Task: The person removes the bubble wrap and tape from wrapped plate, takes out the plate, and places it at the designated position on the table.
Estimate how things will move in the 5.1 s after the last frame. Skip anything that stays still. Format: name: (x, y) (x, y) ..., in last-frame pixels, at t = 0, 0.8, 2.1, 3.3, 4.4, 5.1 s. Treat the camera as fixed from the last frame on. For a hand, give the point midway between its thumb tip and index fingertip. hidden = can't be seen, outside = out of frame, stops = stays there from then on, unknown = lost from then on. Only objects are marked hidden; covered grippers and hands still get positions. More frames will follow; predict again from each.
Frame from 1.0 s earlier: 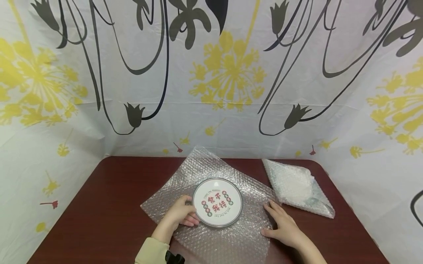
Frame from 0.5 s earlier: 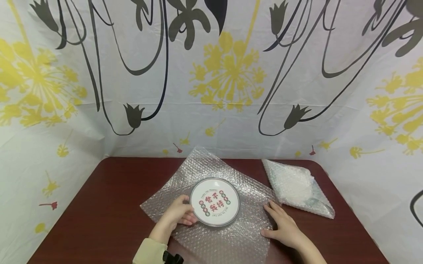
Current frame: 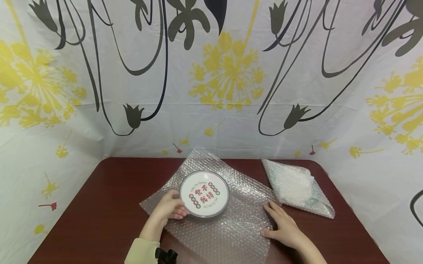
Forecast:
white plate with red characters: (204, 194) (187, 183) (156, 176) (138, 180) (131, 183) (132, 184)
left hand: (186, 198) (169, 191) (141, 190) (128, 196) (124, 200) (125, 201)

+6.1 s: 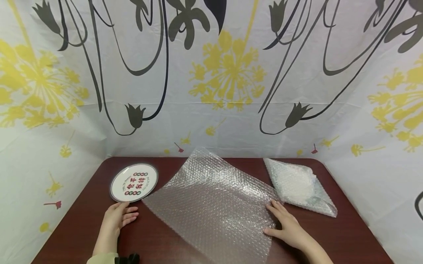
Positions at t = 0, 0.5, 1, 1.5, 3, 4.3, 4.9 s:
left hand: (133, 203) (136, 207) (148, 203) (179, 208) (245, 196) (265, 176) (273, 174)
right hand: (268, 217) (273, 213) (281, 207) (294, 200) (326, 191) (326, 185) (331, 185)

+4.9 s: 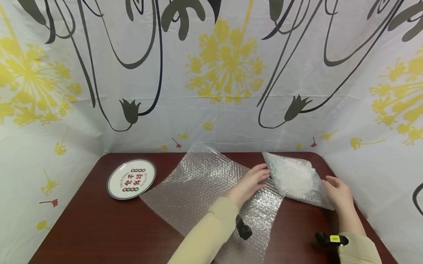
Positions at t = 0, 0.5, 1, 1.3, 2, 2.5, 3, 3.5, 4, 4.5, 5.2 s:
left hand: (272, 168) (272, 169) (271, 172) (273, 174) (277, 178) (279, 181) (281, 181) (282, 181) (283, 180) (282, 180) (275, 182)
right hand: (330, 178) (329, 179) (327, 178) (326, 178) (324, 179) (323, 183) (323, 184) (325, 183) (327, 181) (326, 181) (322, 180)

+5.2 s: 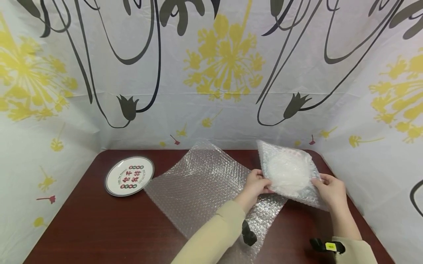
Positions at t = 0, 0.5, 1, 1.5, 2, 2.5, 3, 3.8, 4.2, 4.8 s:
bubble-wrapped blue and white plate: (291, 172) (285, 172) (275, 171) (260, 175) (245, 180) (233, 185) (225, 190) (223, 195) (223, 196) (226, 197)
left hand: (273, 179) (266, 178) (256, 178) (241, 180) (225, 186) (212, 191) (205, 195) (205, 199) (206, 202) (208, 204)
right hand: (319, 177) (313, 178) (304, 177) (288, 180) (274, 186) (262, 191) (253, 197) (251, 201) stops

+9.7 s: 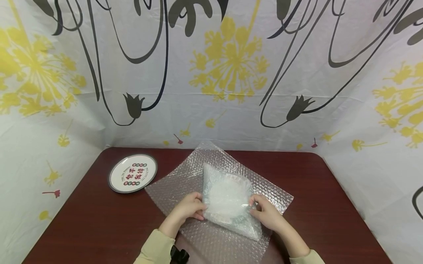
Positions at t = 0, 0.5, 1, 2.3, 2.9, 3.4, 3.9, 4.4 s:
left hand: (210, 204) (210, 204) (209, 203) (215, 200) (213, 197) (209, 194) (201, 192) (198, 193)

